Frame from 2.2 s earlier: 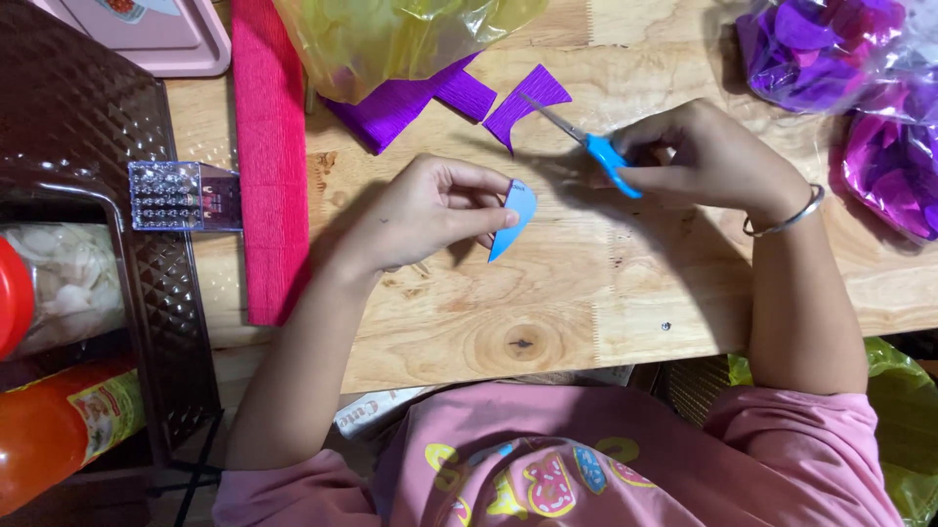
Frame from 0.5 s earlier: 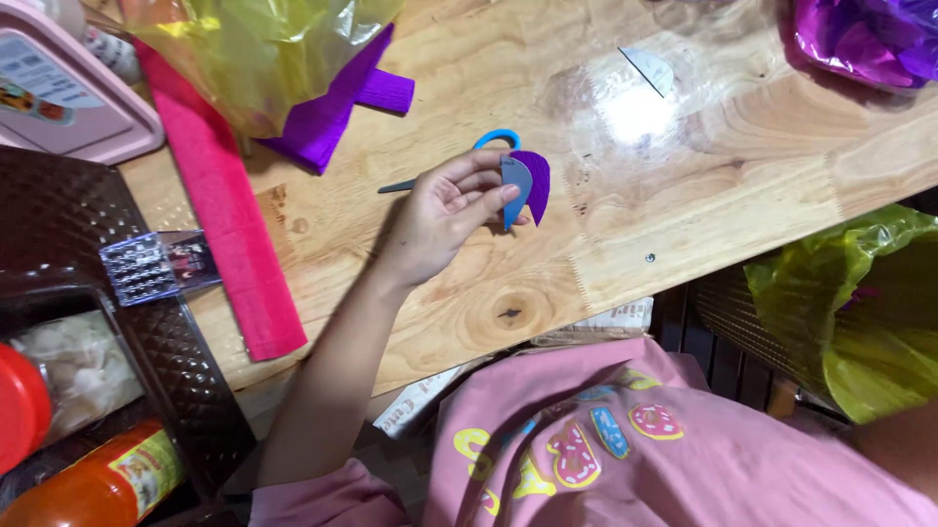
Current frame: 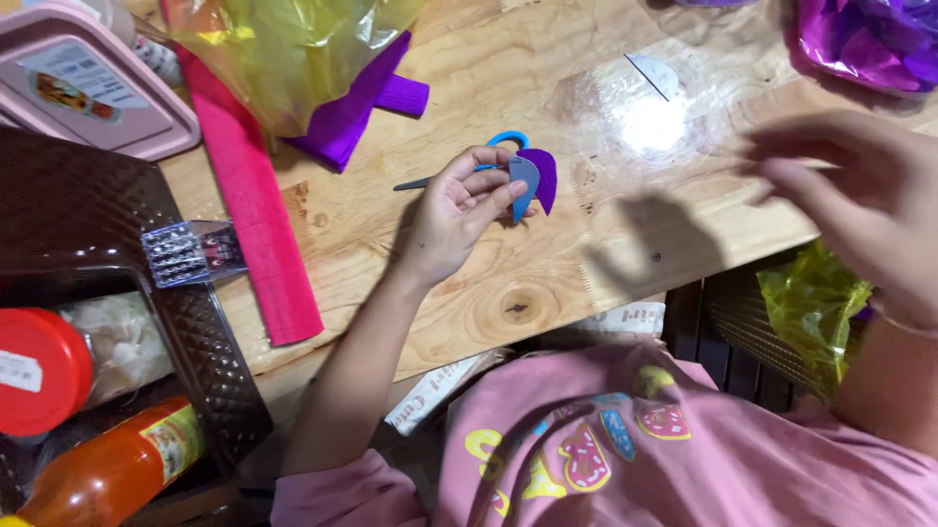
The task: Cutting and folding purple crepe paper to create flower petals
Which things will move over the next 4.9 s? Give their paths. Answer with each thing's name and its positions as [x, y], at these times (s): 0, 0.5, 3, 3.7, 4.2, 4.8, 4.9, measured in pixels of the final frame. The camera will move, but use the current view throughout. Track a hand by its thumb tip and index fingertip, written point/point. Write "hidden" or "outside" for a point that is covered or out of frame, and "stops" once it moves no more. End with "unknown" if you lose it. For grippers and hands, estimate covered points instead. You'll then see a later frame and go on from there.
light blue petal template: [523, 186] [462, 106] [463, 109] [464, 126] [487, 64] [471, 100] [473, 101]
folded purple crepe paper rectangle: [402, 97] [402, 97] [402, 97] [409, 92] [446, 121] [475, 141] [476, 139]
purple crepe paper petal: [544, 179] [507, 97] hidden hidden hidden hidden hidden
left hand: [521, 192]/[515, 164] [448, 141]/[450, 125] [365, 85]/[367, 62] [395, 114]/[399, 90] [422, 133]/[425, 112] [455, 155]/[458, 119] [456, 161]/[445, 127]
right hand: [769, 183]/[752, 156] [495, 103]/[513, 102] [885, 40]/[891, 8] [476, 136]/[480, 113] [525, 81]/[505, 96] [488, 127]/[484, 117] [489, 126]/[485, 116]

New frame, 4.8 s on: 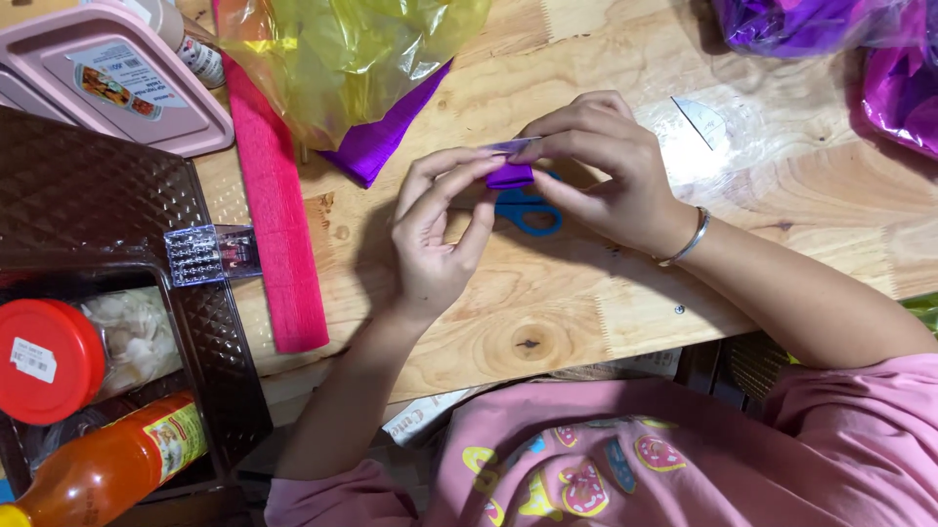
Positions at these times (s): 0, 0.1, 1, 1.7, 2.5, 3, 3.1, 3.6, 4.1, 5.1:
light blue petal template: [510, 145] [511, 145] [518, 152] [515, 142] [516, 129] [519, 120] [517, 120] [512, 123] [496, 152] [510, 147]
folded purple crepe paper rectangle: [509, 174] [510, 172] [514, 182] [501, 167] [495, 181] [498, 183] [495, 182] [490, 177] [485, 175] [488, 165]
left hand: [486, 194]/[494, 160] [487, 200]/[479, 166] [486, 196]/[498, 183] [487, 184]/[480, 153] [503, 201]/[498, 156] [500, 202]/[494, 164] [496, 201]/[490, 161] [493, 194]/[484, 156] [493, 187]/[463, 163] [479, 174]/[475, 151]
right hand: [524, 171]/[521, 159] [525, 170]/[523, 158] [523, 172]/[521, 159] [518, 171]/[519, 158] [510, 186]/[524, 144] [512, 181]/[526, 134] [510, 187]/[528, 136] [506, 192]/[520, 138] [492, 195]/[504, 170] [499, 182]/[500, 164]

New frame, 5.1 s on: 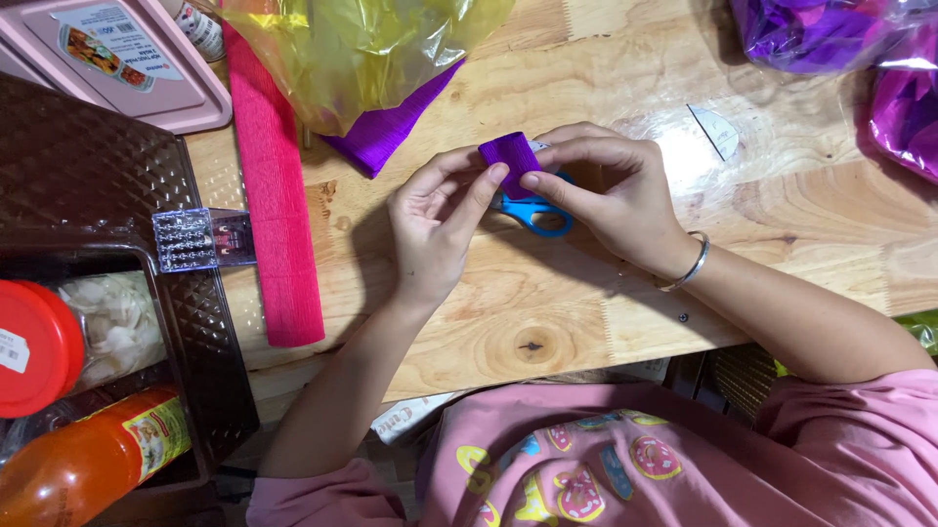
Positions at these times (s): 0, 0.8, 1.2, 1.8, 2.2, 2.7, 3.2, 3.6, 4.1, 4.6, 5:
light blue petal template: [538, 145] [543, 186] [526, 177] [516, 173] [525, 173] [542, 163] [551, 152] [552, 156] [509, 156] stops
folded purple crepe paper rectangle: [510, 162] [526, 201] [537, 201] [527, 187] [536, 178] [550, 169] [557, 161] [559, 163] [519, 153] [519, 150] [511, 146]
left hand: [502, 171]/[498, 147] [515, 195]/[518, 166] [504, 180]/[518, 167] [507, 186]/[511, 154] [513, 192]/[510, 160] [527, 200]/[518, 164] [521, 193]/[518, 166] [523, 194]/[523, 170] [494, 173]/[493, 157] [502, 173]/[497, 152] [500, 176]/[488, 161]
right hand: [521, 181]/[524, 162] [555, 184]/[539, 214] [549, 180]/[528, 194] [505, 218]/[513, 126] [529, 223]/[529, 111] [565, 147]/[562, 137] [577, 133]/[579, 119] [572, 141]/[574, 129] [539, 177]/[567, 143] [537, 176]/[554, 145] [545, 168]/[553, 157]

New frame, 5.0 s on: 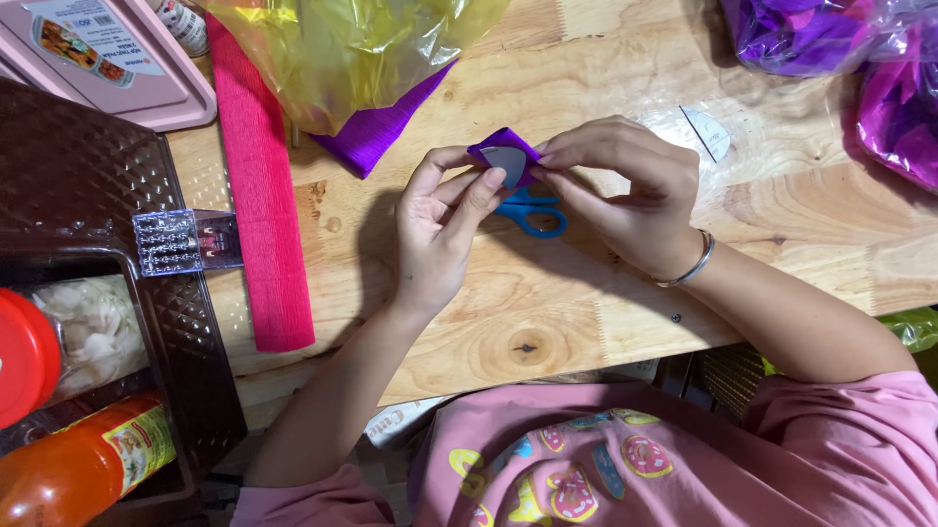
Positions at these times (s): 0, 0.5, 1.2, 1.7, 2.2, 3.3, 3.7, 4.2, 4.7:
light blue petal template: [504, 162] [508, 160] [524, 164] [543, 146] [545, 146] [547, 145] [548, 147] [521, 190] [517, 190]
folded purple crepe paper rectangle: [507, 149] [513, 149] [537, 166] [554, 156] [555, 156] [554, 155] [555, 156] [534, 202] [530, 202]
left hand: [495, 179]/[483, 164] [499, 176]/[498, 154] [508, 189]/[510, 166] [522, 197]/[518, 161] [516, 194]/[518, 162] [518, 195]/[516, 162] [518, 197]/[520, 165] [519, 212]/[514, 190] [514, 209]/[508, 197]
right hand: [542, 172]/[550, 161] [534, 171]/[547, 160] [538, 183]/[540, 138] [568, 140]/[570, 125] [568, 139]/[572, 130] [575, 135]/[575, 128] [574, 136]/[578, 130] [532, 182]/[539, 177] [530, 186]/[530, 176]

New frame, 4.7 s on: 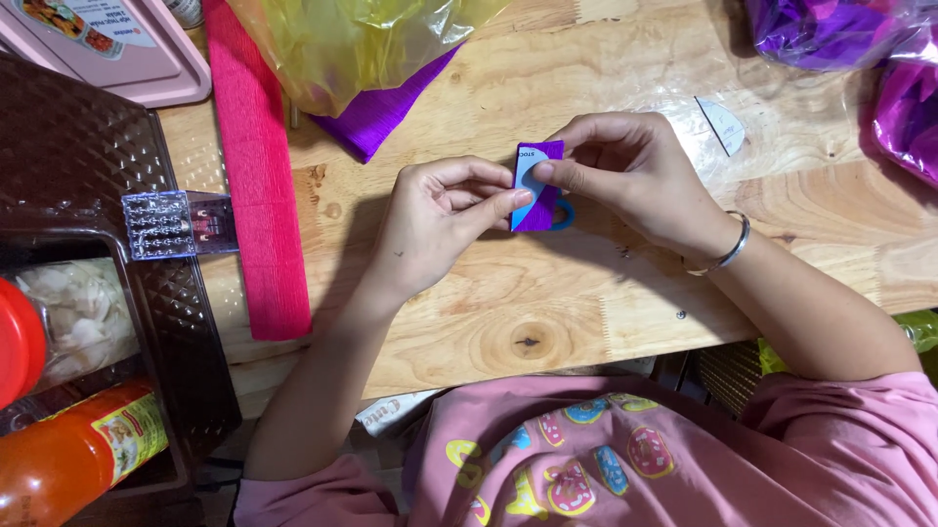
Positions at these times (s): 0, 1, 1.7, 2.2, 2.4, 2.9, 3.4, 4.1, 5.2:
blue-handled scissors: [561, 214] [522, 191] [524, 186] [507, 196] [505, 196] [503, 194] [503, 196] [506, 189] [509, 190]
light blue petal template: [528, 179] [422, 117] [382, 110] [390, 117] [388, 117] [387, 117] [389, 117] [386, 117] [379, 121]
folded purple crepe paper rectangle: [541, 192] [447, 107] [405, 97] [410, 102] [408, 102] [407, 102] [408, 102] [405, 103] [397, 106]
left hand: [524, 199]/[518, 186] [435, 127]/[411, 126] [395, 131]/[375, 124] [401, 137]/[386, 131] [401, 136]/[385, 130] [397, 137]/[381, 135] [401, 139]/[385, 137] [399, 138]/[380, 137] [394, 140]/[370, 138]
right hand: [541, 174]/[542, 164] [561, 217]/[549, 176] [523, 232]/[517, 195] [513, 239]/[509, 209] [509, 239]/[509, 212] [506, 238]/[505, 215] [507, 237]/[506, 217] [515, 230]/[516, 214] [518, 218]/[520, 216]

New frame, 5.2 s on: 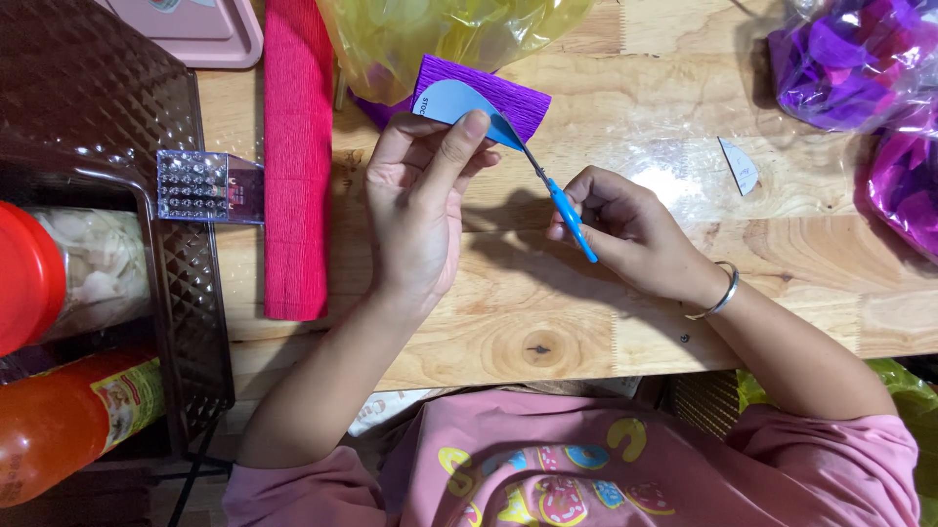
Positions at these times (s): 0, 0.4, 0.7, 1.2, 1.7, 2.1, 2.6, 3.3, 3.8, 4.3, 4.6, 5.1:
blue-handled scissors: [558, 196] [562, 200] [562, 198] [563, 195] [570, 198] [567, 194] [567, 194] [571, 189] [578, 191] [585, 182] [589, 179] [598, 183]
light blue petal template: [465, 110] [487, 122] [485, 120] [483, 121] [506, 136] [505, 132] [502, 135] [517, 142] [526, 147] [537, 156] [538, 157] [542, 167]
folded purple crepe paper rectangle: [485, 98] [507, 110] [505, 110] [503, 109] [529, 124] [526, 121] [524, 122] [537, 128] [546, 134] [554, 135] [553, 131] [556, 140]
left hand: [476, 130]/[451, 126] [491, 138]/[477, 141] [492, 138]/[475, 135] [490, 136]/[475, 140] [517, 149]/[508, 146] [518, 149]/[504, 146] [518, 149]/[502, 153] [530, 156]/[520, 155] [536, 162]/[527, 159] [545, 173]/[538, 164] [546, 172]/[540, 159] [552, 182]/[552, 166]
right hand: [563, 224]/[563, 222] [560, 234]/[564, 220] [561, 231]/[565, 220] [566, 222]/[568, 219] [562, 232]/[571, 213] [563, 227]/[571, 214] [569, 220]/[571, 214] [568, 222]/[576, 212] [573, 226]/[578, 209] [584, 220]/[597, 201] [590, 211]/[599, 202] [598, 218]/[604, 202]

